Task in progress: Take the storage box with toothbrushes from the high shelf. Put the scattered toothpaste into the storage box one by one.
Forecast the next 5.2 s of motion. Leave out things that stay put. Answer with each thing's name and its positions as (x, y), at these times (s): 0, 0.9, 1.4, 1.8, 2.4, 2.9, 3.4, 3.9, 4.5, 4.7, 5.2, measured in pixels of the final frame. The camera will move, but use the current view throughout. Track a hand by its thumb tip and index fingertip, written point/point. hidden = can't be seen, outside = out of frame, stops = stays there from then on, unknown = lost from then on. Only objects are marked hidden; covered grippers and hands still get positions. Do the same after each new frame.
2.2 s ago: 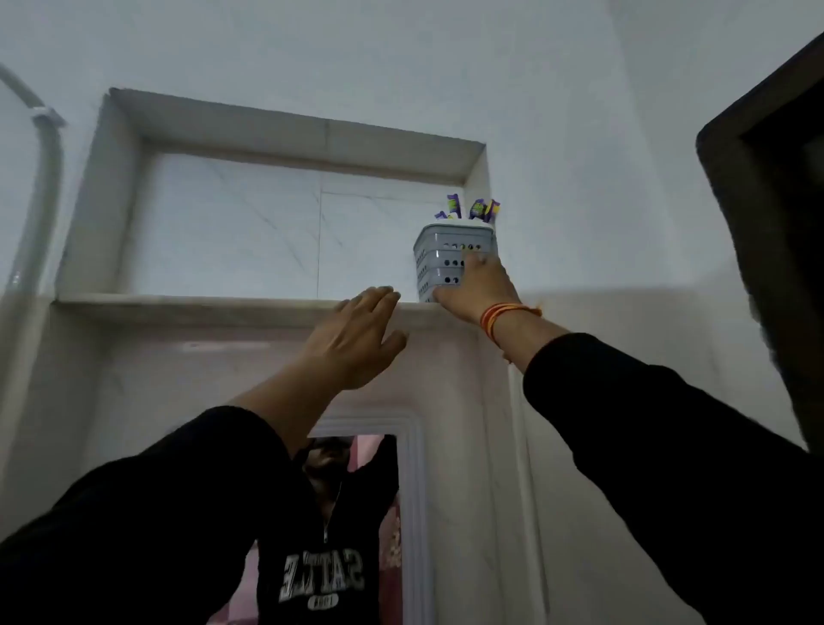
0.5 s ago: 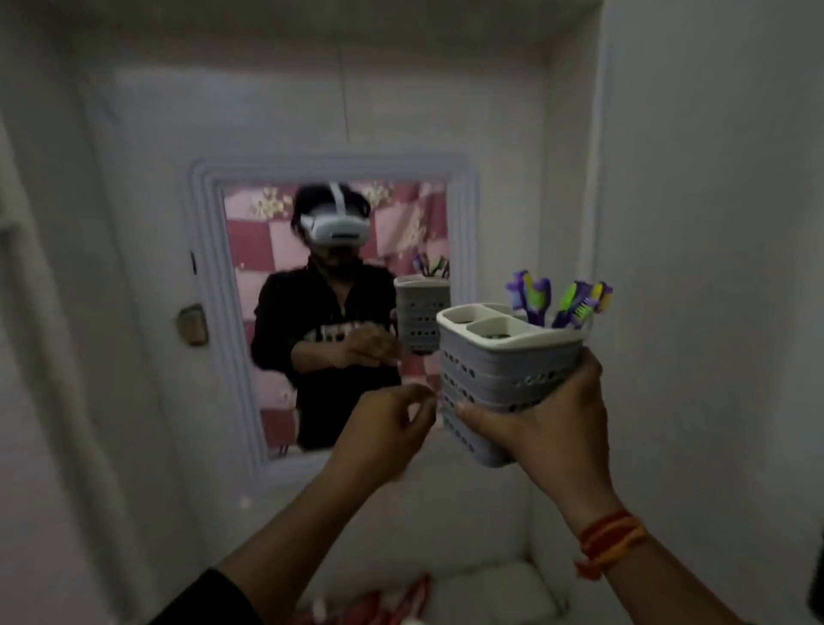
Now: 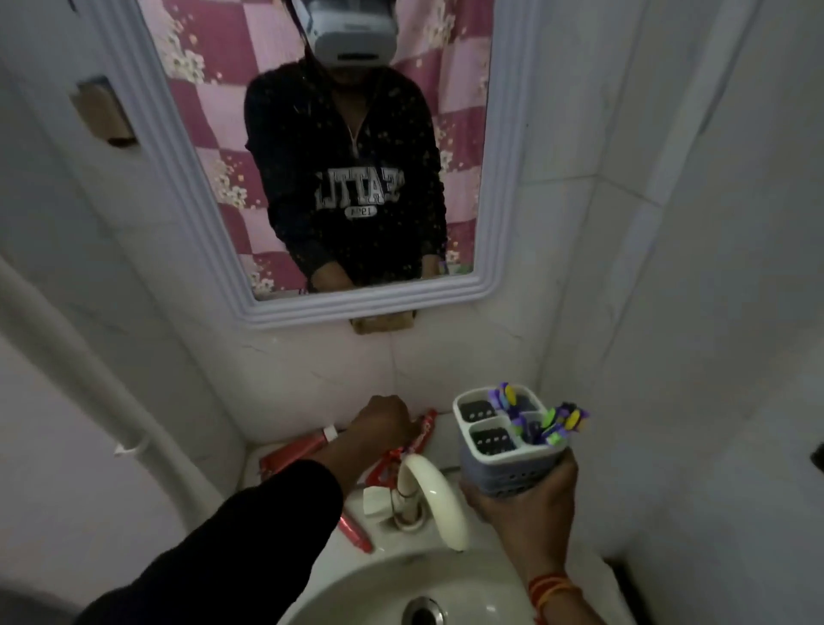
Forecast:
gray toothbrush storage box: (509, 441) (505, 486) stops
crumpled red toothpaste tube: (415, 438) (473, 405) (519, 443) (512, 444) stops
small red toothpaste tube: hidden (381, 450) (375, 457) (370, 462) (465, 404) (515, 438) hidden hidden hidden hidden hidden
small red toothpaste tube: hidden hidden hidden hidden hidden hidden (370, 456) (456, 432) (495, 504) stops
left hand: (426, 423)/(402, 434) (469, 405)/(472, 389) (539, 411)/(519, 417) (397, 441)/(381, 431) (469, 409)/(471, 394) (514, 422)/(506, 419) (389, 444)/(381, 427) (469, 439)/(457, 426) (472, 443)/(467, 444) (376, 456)/(376, 454) (333, 519)/(344, 495)
right hand: (457, 491)/(541, 444) (461, 553)/(533, 484) (462, 546)/(529, 481) stops

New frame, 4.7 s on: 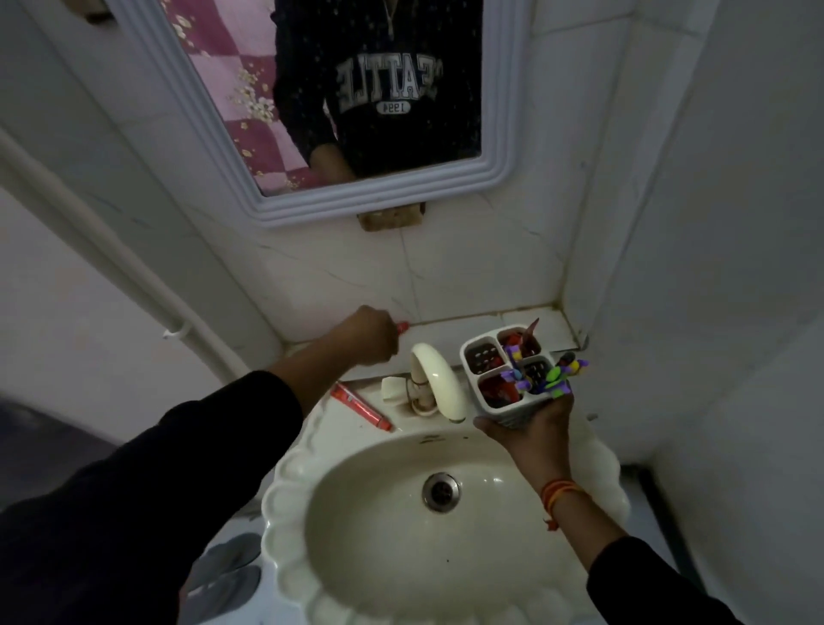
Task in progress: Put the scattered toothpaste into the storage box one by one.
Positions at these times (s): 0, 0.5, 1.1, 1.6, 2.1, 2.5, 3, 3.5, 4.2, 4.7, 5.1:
small red toothpaste tube: (360, 406) (368, 403) (482, 339) (491, 362) (491, 362) (491, 362) hidden hidden hidden hidden hidden
small red toothpaste tube: (398, 329) (398, 329) hidden hidden (394, 332) (422, 331) (482, 346) (483, 358) (483, 358) (483, 358) hidden
large red toothpaste tube with white cap: (323, 348) (323, 348) (323, 348) (323, 348) (323, 348) (323, 348) hidden hidden (339, 345) (448, 321) (481, 347)
left hand: (389, 347)/(390, 347) (354, 401)/(365, 383) (481, 319)/(480, 302) (448, 331)/(450, 325) (390, 346)/(395, 327) (430, 330)/(422, 331) (482, 338)/(479, 323) (432, 317)/(433, 323) (363, 345)/(357, 326) (458, 336)/(472, 303) (484, 328)/(499, 314)

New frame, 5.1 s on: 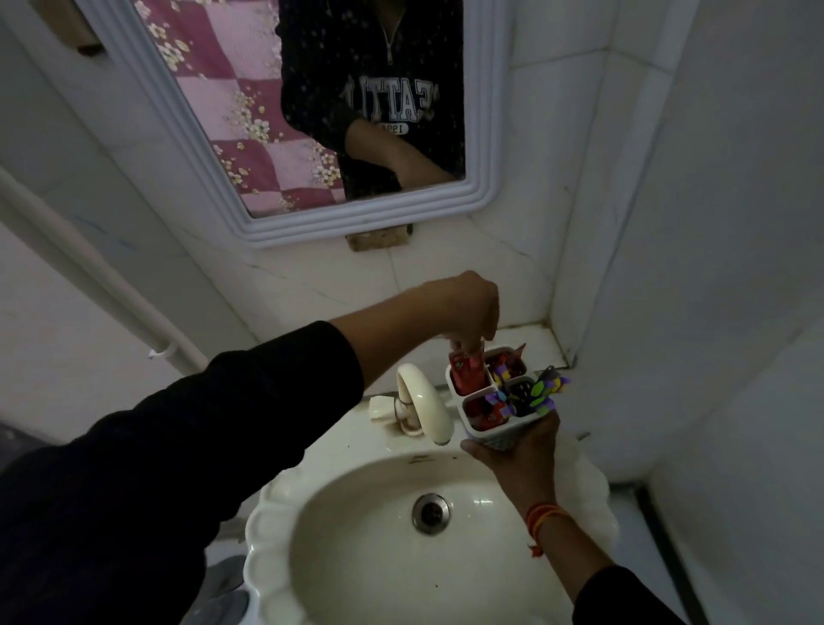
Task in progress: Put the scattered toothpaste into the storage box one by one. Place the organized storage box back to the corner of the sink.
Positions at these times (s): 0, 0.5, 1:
gray toothbrush storage box: (497, 397) (503, 384) (521, 324)
left hand: (470, 348)/(485, 334) (481, 305)/(462, 347) (480, 265)/(486, 289)
right hand: (459, 448)/(525, 398) (463, 432)/(530, 392) (481, 363)/(542, 344)

